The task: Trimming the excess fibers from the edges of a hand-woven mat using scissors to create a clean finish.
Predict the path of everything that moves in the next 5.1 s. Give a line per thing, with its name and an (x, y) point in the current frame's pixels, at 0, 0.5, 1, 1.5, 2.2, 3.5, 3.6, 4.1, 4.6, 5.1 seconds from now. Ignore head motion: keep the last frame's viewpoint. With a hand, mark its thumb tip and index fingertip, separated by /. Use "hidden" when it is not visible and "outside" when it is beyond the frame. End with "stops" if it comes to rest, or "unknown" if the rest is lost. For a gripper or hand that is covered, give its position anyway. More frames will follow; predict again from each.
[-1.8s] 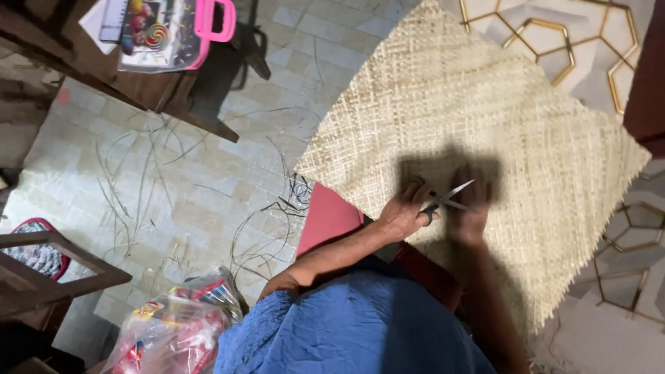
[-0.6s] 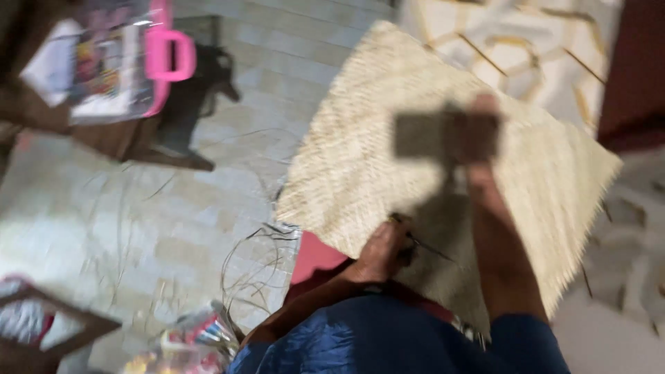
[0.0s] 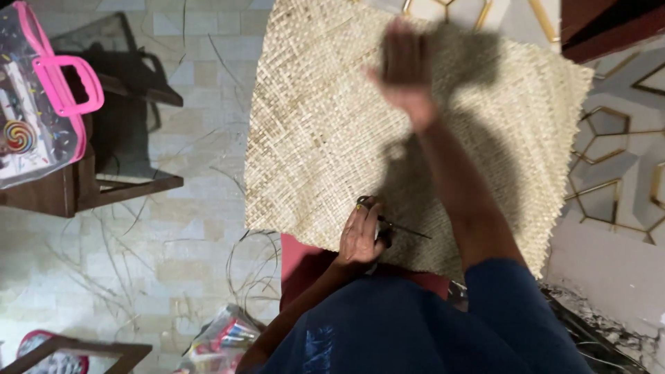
woven straw mat: (410, 140) (409, 140) (409, 162) (411, 160) (406, 159) (413, 163) (415, 162) (410, 164) (428, 151) (422, 157)
black-handled scissors: (389, 223) (395, 220) (397, 239) (390, 241) (298, 251) (318, 249) (316, 246) (314, 248) (288, 257) (248, 240)
left hand: (391, 232)/(379, 204) (386, 235)/(381, 203) (385, 249)/(386, 224) (382, 245)/(383, 223) (320, 263)/(307, 249) (323, 262)/(337, 251) (322, 260)/(336, 250) (328, 265)/(330, 249) (304, 259)/(297, 246) (268, 234)/(250, 231)
right hand: (361, 64)/(390, 29) (375, 123)/(394, 89) (418, 168)/(455, 141) (425, 157)/(454, 137) (332, 192)/(328, 187) (323, 193)/(332, 186) (322, 193)/(331, 184) (328, 199)/(326, 193) (382, 174)/(378, 163) (376, 186)/(378, 167)

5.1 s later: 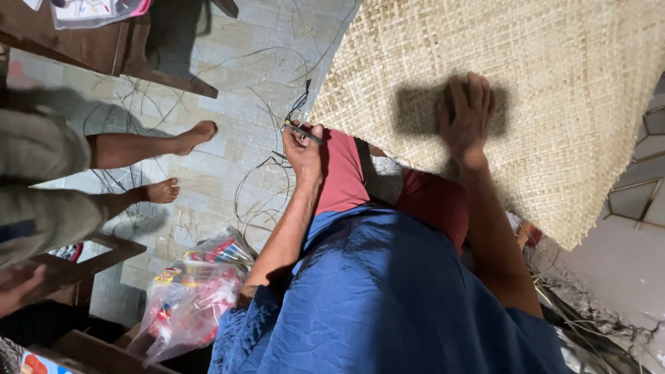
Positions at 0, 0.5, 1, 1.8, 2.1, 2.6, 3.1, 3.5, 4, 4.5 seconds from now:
woven straw mat: (499, 78) (498, 83) (495, 89) (495, 84) (495, 84) (493, 83) (494, 88) (486, 94) (479, 91) (492, 91)
black-handled scissors: (297, 129) (315, 141) (323, 139) (319, 141) (299, 143) (296, 169) (306, 167) (289, 142) (294, 97) (305, 90)
left hand: (319, 127)/(300, 122) (332, 145)/(324, 139) (339, 143)/(330, 142) (333, 145)/(325, 141) (317, 154)/(307, 147) (295, 193)/(295, 176) (298, 188)/(303, 169) (298, 157)/(295, 139) (320, 111)/(306, 99) (335, 107)/(324, 96)
right hand: (442, 100)/(452, 79) (440, 99)/(454, 81) (443, 100)/(454, 81) (393, 160)/(398, 168) (367, 162)/(361, 156) (365, 141)/(359, 136) (362, 142)/(358, 141) (360, 145)/(355, 145) (358, 145)/(355, 145) (366, 171)/(380, 154)

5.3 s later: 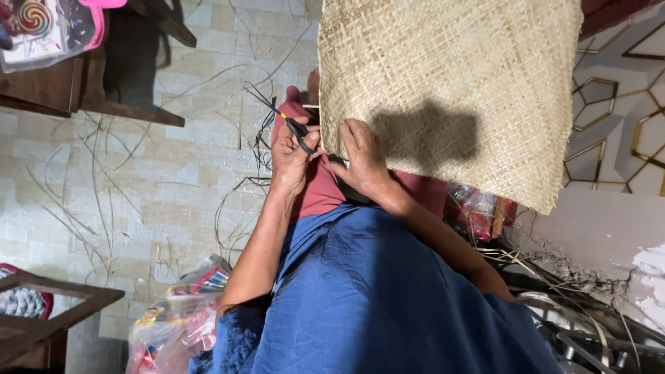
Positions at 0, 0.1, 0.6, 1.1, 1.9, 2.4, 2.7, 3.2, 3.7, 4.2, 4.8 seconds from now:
woven straw mat: (449, 78) (449, 76) (610, 83) (570, 57) (417, 54) (437, 53) (444, 55) (443, 57) (424, 56) (424, 86) (410, 83)
black-handled scissors: (287, 119) (287, 118) (267, 131) (270, 131) (397, 118) (408, 120) (390, 135) (394, 143) (387, 148) (349, 129) (346, 136)
left hand: (316, 132)/(304, 119) (316, 132)/(305, 119) (294, 138)/(283, 132) (296, 136)/(284, 130) (412, 133)/(400, 101) (413, 145)/(403, 110) (401, 157)/(396, 132) (400, 167)/(397, 138) (396, 168)/(392, 144) (373, 144)/(356, 130) (365, 149)/(349, 134)
right hand: (327, 165)/(340, 124) (338, 141)/(344, 116) (400, 109)/(420, 79) (606, 95)/(604, 71) (449, 144)/(432, 150) (475, 156)/(483, 139) (469, 160)/(488, 138) (455, 155)/(459, 156) (478, 162)/(487, 167) (429, 194)/(430, 182) (417, 148)/(418, 153)

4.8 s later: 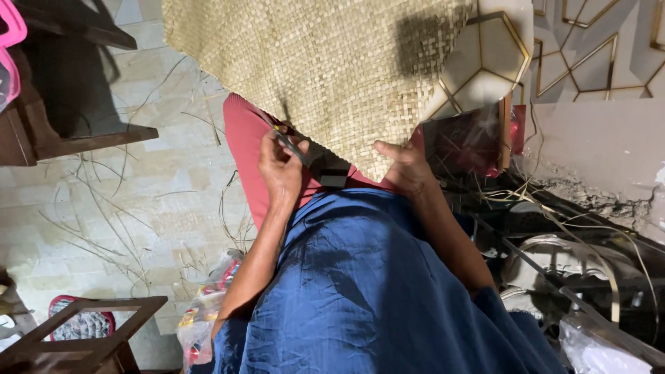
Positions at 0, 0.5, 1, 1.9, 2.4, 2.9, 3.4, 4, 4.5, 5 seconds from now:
woven straw mat: (327, 57) (331, 63) (330, 64) (327, 64) (327, 73) (323, 73) (325, 73) (323, 76) (325, 74) (328, 73)
black-handled scissors: (281, 135) (351, 139) (348, 118) (324, 147) (314, 176) (311, 180) (309, 180) (310, 182) (313, 182) (309, 178)
left hand: (307, 143)/(284, 132) (341, 148)/(345, 126) (356, 142)/(349, 117) (322, 177)/(315, 149) (300, 201)/(288, 176) (291, 202)/(288, 183) (285, 203)/(284, 185) (289, 205)/(289, 189) (301, 215)/(299, 200) (298, 202)/(285, 180)
right hand: (360, 129)/(374, 125) (342, 143)/(373, 129) (372, 154)/(379, 143) (345, 158)/(357, 135) (347, 167)/(354, 141) (343, 170)/(351, 137) (347, 172)/(355, 139) (347, 171)/(355, 139) (349, 171)/(356, 142) (355, 171)/(362, 144)

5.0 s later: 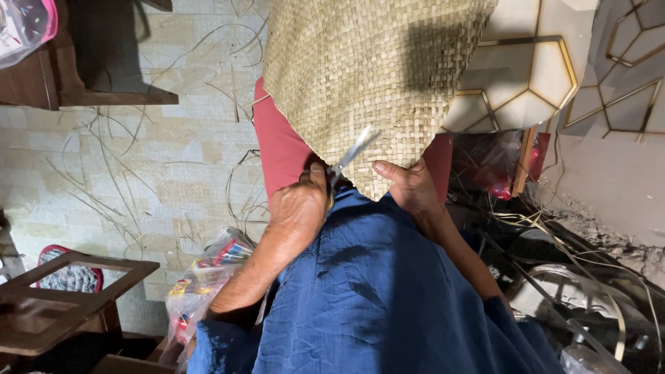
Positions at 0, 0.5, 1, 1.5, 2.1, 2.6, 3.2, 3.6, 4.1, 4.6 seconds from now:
woven straw mat: (372, 68) (372, 67) (372, 66) (373, 62) (395, 53) (402, 51) (401, 52) (397, 35) (395, 21) outside
black-handled scissors: (338, 169) (338, 171) (344, 173) (288, 145) (273, 132) (302, 125) (391, 79) (393, 68) (394, 74) outside
left hand: (324, 191)/(314, 167) (312, 186)/(315, 170) (336, 209)/(328, 188) (327, 152)/(307, 142) (300, 129)/(281, 121) (317, 127)/(307, 112) (403, 94)/(390, 51) (402, 96)/(391, 51) (394, 96)/(389, 56) outside
right hand: (380, 171)/(391, 145) (377, 165)/(391, 135) (383, 169)/(393, 146) (386, 165)/(394, 139) (456, 134)/(469, 130) (489, 155)/(496, 138) (471, 153)/(517, 124) (423, 116)/(432, 107) outside outside

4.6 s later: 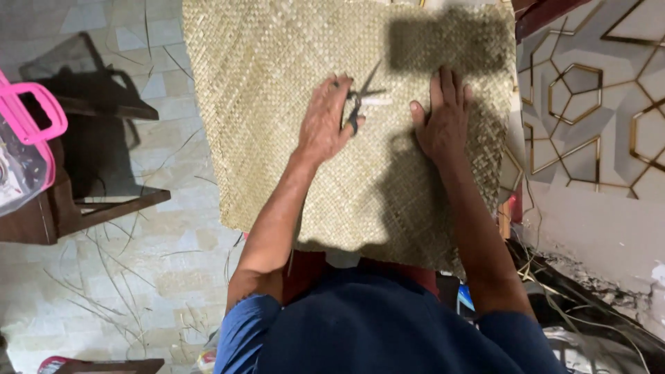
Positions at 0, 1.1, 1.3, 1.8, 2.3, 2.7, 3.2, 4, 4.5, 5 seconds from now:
woven straw mat: (351, 125) (354, 129) (355, 124) (362, 129) (355, 127) (347, 119) (344, 122) (352, 151) (352, 143) (355, 132)
black-handled scissors: (359, 98) (383, 113) (375, 108) (369, 109) (351, 58) (325, 9) (367, 119) (375, 176) (353, 152) (376, 192)
left hand: (361, 117)/(350, 81) (376, 140)/(374, 92) (386, 122)/(369, 90) (383, 122)/(366, 92) (358, 76)/(333, 45) (328, 36)/(316, 0) (363, 145)/(350, 105) (370, 191)/(352, 160) (346, 169)/(338, 136) (376, 203)/(363, 177)
right hand: (414, 102)/(434, 73) (393, 64)/(398, 29) (376, 75)/(383, 84) (355, 44)/(353, 14) (360, 56)/(354, 39) (359, 52)/(351, 30) (352, 56)/(352, 35) (375, 198)/(382, 171) (375, 176)/(377, 154) (428, 145)/(408, 123)

